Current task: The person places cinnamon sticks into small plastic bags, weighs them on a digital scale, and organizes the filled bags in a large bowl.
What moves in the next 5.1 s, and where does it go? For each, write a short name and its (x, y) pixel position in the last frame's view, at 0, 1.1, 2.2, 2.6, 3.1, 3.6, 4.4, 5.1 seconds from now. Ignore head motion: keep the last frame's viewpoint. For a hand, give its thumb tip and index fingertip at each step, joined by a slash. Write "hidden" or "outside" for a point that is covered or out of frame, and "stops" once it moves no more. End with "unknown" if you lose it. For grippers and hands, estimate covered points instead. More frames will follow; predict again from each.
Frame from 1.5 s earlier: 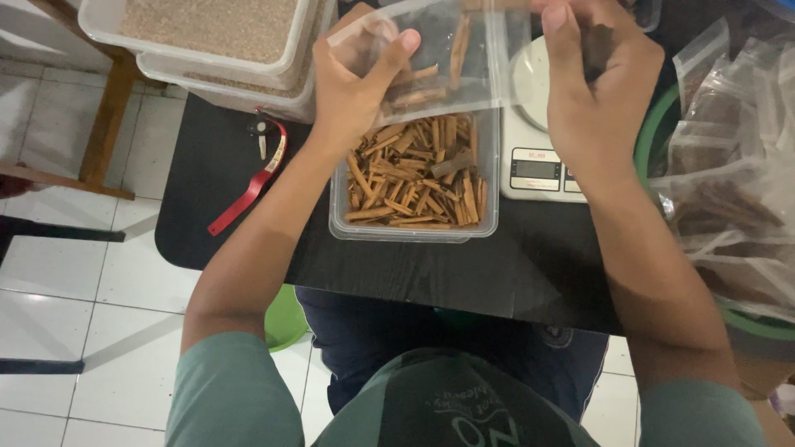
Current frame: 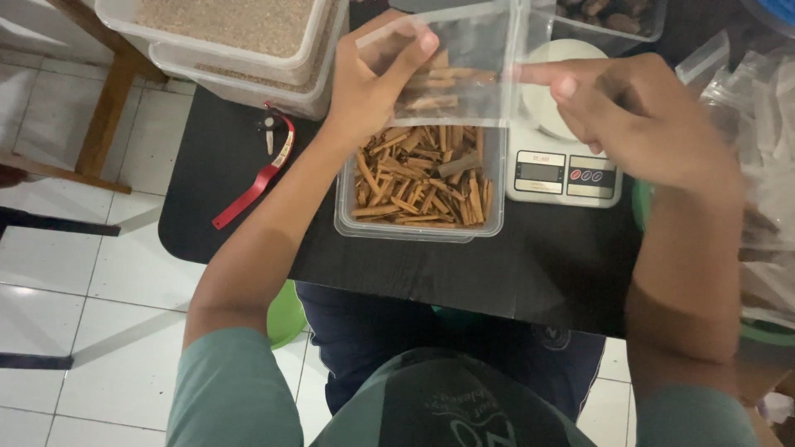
small clear zip bag: (457, 65) (448, 49) (447, 52) (446, 53) (449, 51) (450, 53) (460, 58) (466, 64)
cinnamon stick: (462, 75) (424, 68) (425, 72) (424, 71) (425, 72) hidden hidden hidden
cinnamon stick: hidden (588, 60) (600, 49) (538, 17) (520, 34) (472, 91) (430, 102) (446, 110)
left hand: (428, 45)/(434, 56) (413, 26)/(415, 44) (414, 29)/(413, 50) (415, 25)/(411, 50) (408, 26)/(420, 39) (408, 25)/(421, 45) (407, 32)/(425, 41) (418, 44)/(436, 65)
right hand: (552, 88)/(505, 70) (614, 16)/(554, 55) (556, 53)/(552, 46) (547, 37)/(560, 22) (543, 37)/(555, 19) (546, 70)/(489, 53) (521, 86)/(477, 107) (522, 59)/(525, 87)

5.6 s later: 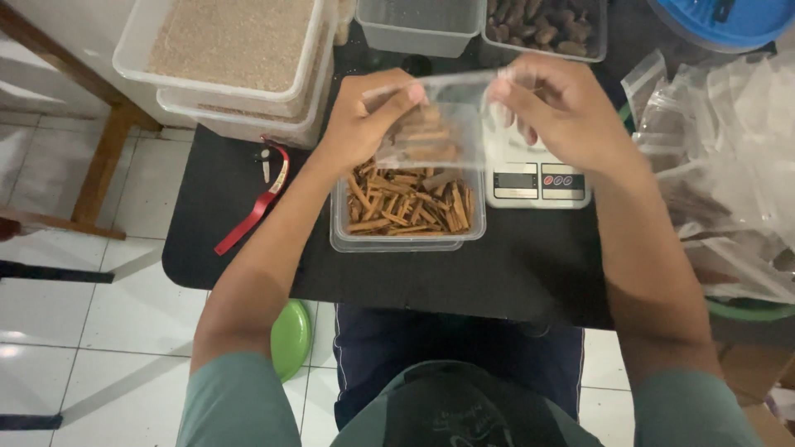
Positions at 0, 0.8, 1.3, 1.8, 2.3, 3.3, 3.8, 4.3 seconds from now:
small clear zip bag: (445, 122) (550, 108) (515, 106) (515, 106) (515, 106) (515, 106) (540, 123) (577, 117)
left hand: (418, 91)/(428, 107) (428, 126)/(429, 93) (428, 135)/(430, 99) (434, 128)/(433, 96) (432, 134)/(428, 98) (513, 156)/(527, 112) (506, 160)/(571, 95) (574, 148)/(602, 85)
right hand: (495, 88)/(499, 110) (608, 116)/(600, 134) (572, 127)/(594, 101) (471, 236)/(495, 240) (474, 235)/(476, 217) (481, 237)/(480, 221) stops

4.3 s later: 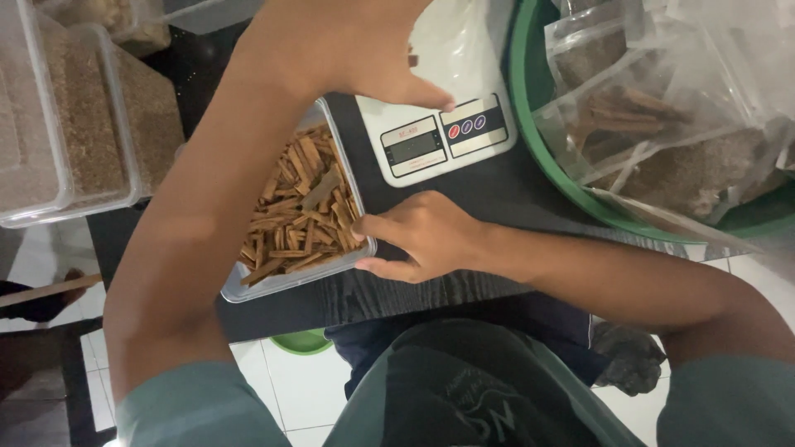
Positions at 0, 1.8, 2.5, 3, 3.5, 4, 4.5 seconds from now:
small clear zip bag: (447, 47) (436, 32) hidden hidden (245, 64) (242, 110) (208, 121)
left hand: (444, 105)/outside (444, 56)/outside unknown
right hand: (360, 265)/(359, 235) (363, 263)/(361, 233) (363, 263)/(364, 234) (366, 260)/(375, 240) (372, 236)/(369, 212) (265, 166)/(257, 139) (226, 139)/(226, 118)

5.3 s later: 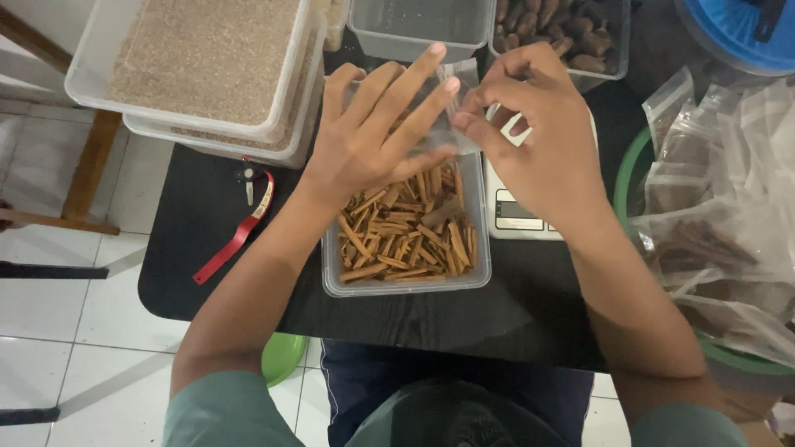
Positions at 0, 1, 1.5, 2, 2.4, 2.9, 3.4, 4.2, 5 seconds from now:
small clear zip bag: (429, 114) (422, 106) (377, 111) (400, 126) (419, 140) (423, 145) (425, 156) (434, 161) (433, 163)
long cinnamon stick: hidden hidden hidden (441, 173) (501, 91) (470, 134) (447, 165) (453, 171) hidden
left hand: (463, 146)/(451, 82) (457, 131)/(419, 62) (396, 94)/(377, 43) unknown
right hand: (455, 117)/(465, 121) (462, 123)/(471, 141) (438, 212)/(434, 194) (450, 173)/(455, 171) (538, 88)/(532, 92) (493, 117)/(486, 88) (482, 126)/(494, 129) (483, 139)/(491, 139) (458, 149)/(491, 161)

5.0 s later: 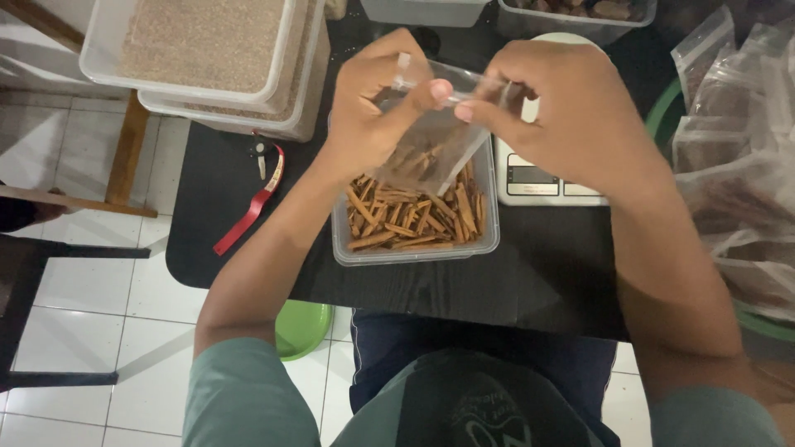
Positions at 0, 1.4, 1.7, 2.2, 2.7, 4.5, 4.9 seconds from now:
small clear zip bag: (437, 127) (574, 79) (571, 87) (571, 87) (571, 87) hidden hidden
left hand: (446, 86)/(434, 111) (441, 131)/(450, 79) (442, 129)/(451, 80) (451, 128)/(452, 87) (451, 125)/(446, 87) unknown
right hand: (457, 106)/(494, 118) (626, 97)/(637, 74) (626, 96)/(636, 85) (489, 238)/(491, 226) (487, 224)/(491, 235) (487, 232)/(484, 199) (500, 222)/(496, 202)

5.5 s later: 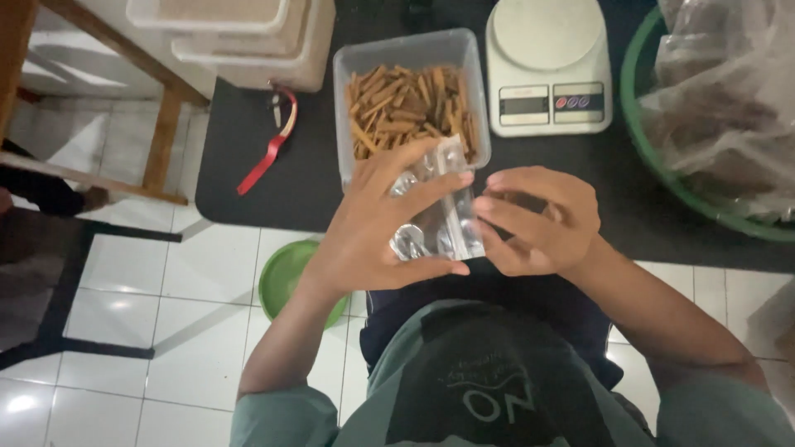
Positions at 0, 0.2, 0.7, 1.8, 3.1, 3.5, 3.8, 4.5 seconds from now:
small clear zip bag: (435, 205) (428, 248) (431, 292) (412, 262) (427, 250) (416, 261) (423, 281) (420, 263)
thin cinnamon stick: hidden hidden hidden (359, 139) (435, 265) (421, 277) (412, 285) (404, 283)
left hand: (465, 267)/(469, 179) (454, 321)/(449, 238) (442, 378)/(439, 286) (420, 291)/(404, 223) (448, 299)/(399, 221) (393, 313)/(431, 243) (394, 271)/(434, 258) (376, 270)/(411, 281)
right hand: (480, 221)/(485, 202) (446, 274)/(455, 254) (457, 313)/(444, 326) (369, 154)/(374, 138) (447, 249)/(472, 257) (427, 256)/(427, 225) (429, 277)/(438, 270) (426, 260)/(405, 241)

